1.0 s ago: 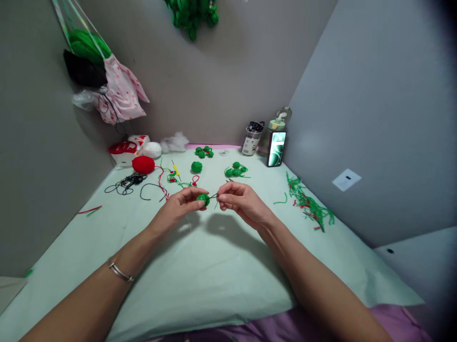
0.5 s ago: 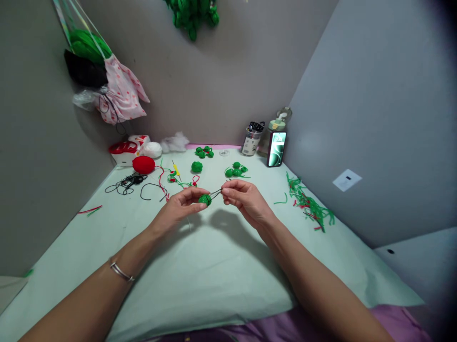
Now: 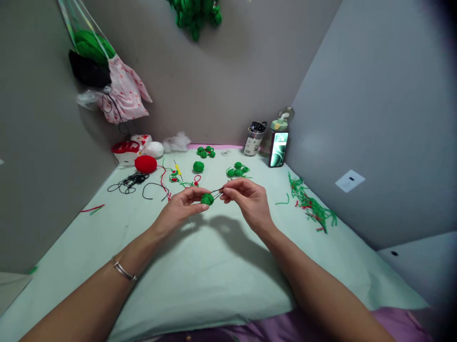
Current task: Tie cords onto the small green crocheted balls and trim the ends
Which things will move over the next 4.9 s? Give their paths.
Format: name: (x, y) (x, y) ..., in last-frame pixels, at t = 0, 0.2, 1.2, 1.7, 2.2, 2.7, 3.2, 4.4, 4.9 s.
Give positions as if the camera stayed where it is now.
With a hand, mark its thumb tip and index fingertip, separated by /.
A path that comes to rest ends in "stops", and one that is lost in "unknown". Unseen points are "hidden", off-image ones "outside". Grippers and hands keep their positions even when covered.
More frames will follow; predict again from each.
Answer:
small green crocheted ball: (207, 199) (208, 202) (209, 203) (214, 207) (215, 209) (213, 205) (214, 209) (212, 207) (210, 206)
short black cord: (216, 193) (216, 194) (216, 194) (218, 195) (220, 197) (220, 194) (220, 197) (212, 201) (211, 201)
left hand: (210, 206)/(210, 193) (211, 209)/(211, 196) (212, 211)/(211, 198) (214, 213)/(213, 201) (214, 214)/(218, 202) (212, 210)/(214, 200) (211, 210)/(218, 203) (210, 203)/(206, 206) (208, 201)/(205, 203)
right hand: (224, 188)/(225, 189) (223, 190)/(223, 192) (222, 192)/(222, 194) (222, 191)/(225, 192) (222, 195)/(227, 196) (223, 189)/(228, 192) (221, 193)/(227, 195) (214, 199)/(216, 201) (214, 197)/(213, 202)

